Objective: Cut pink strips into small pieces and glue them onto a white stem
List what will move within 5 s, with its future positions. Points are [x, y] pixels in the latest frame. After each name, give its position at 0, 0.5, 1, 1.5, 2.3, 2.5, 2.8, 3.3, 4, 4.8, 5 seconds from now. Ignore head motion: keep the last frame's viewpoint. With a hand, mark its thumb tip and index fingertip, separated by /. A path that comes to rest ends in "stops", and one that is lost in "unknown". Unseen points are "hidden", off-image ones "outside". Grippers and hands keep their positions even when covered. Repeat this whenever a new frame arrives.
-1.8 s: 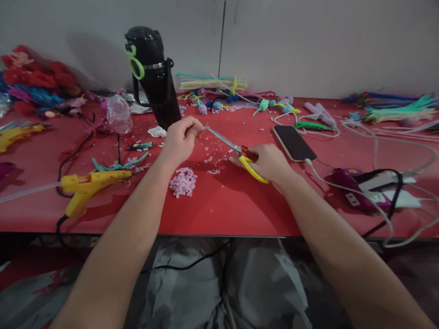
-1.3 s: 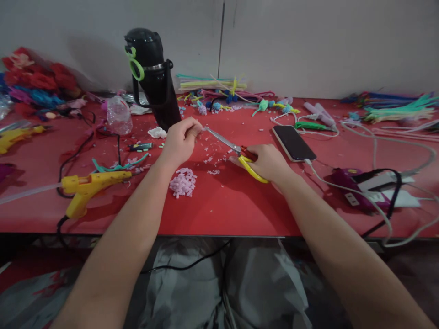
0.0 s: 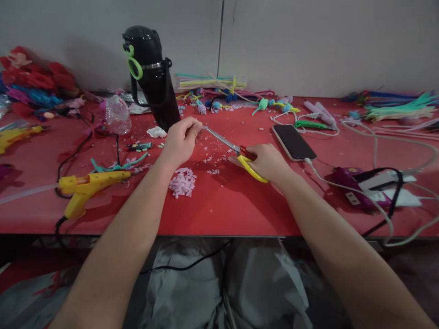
scissors with yellow and red handles: [240, 151] [240, 149] [241, 148] [241, 151] [246, 142] [247, 142] [245, 143] [234, 152] [234, 153] [256, 126] [256, 127]
small pink pipe cleaner piece: [204, 127] [203, 127] [203, 127] [204, 126] [195, 149] [190, 162] [185, 164] hidden hidden hidden hidden
small pink pipe cleaner piece: hidden hidden hidden hidden hidden hidden hidden [260, 124] [247, 134] [228, 148] [230, 148]
left hand: [220, 122]/[218, 132] [221, 120]/[219, 132] [221, 120]/[218, 131] [221, 120]/[218, 131] [216, 143]/[206, 150] [212, 156]/[199, 160] [211, 151]/[194, 156] [263, 116]/[261, 118] [278, 120]/[275, 122] [244, 143]/[243, 145] [245, 143]/[244, 145]
right hand: [250, 156]/[271, 160] [250, 154]/[272, 161] [248, 154]/[274, 159] [248, 156]/[273, 161] [254, 148]/[277, 154] [254, 148]/[278, 154] [253, 148]/[275, 155] [248, 157]/[264, 157] [251, 154]/[262, 155] [247, 142]/[266, 145] [247, 145]/[266, 145]

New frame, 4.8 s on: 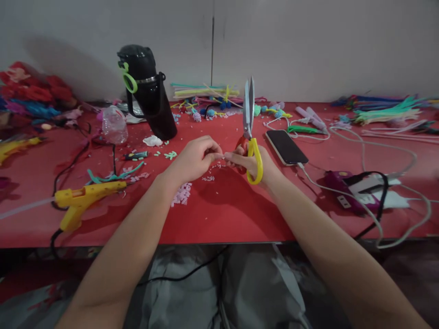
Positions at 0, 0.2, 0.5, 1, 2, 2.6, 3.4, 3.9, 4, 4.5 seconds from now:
scissors with yellow and red handles: [248, 135] [248, 136] [257, 132] [252, 134] [238, 155] stops
small pink pipe cleaner piece: [223, 156] [225, 157] [221, 149] [228, 157] [197, 138] stops
left hand: [238, 151]/[237, 153] [239, 151]/[238, 154] [238, 145]/[237, 147] [244, 153]/[243, 155] [213, 134]/[211, 140] [215, 135]/[213, 141] stops
right hand: [240, 151]/[259, 153] [240, 154]/[259, 153] [246, 149]/[265, 149] [243, 151]/[262, 152] [247, 161]/[268, 162] [245, 163]/[266, 164] stops

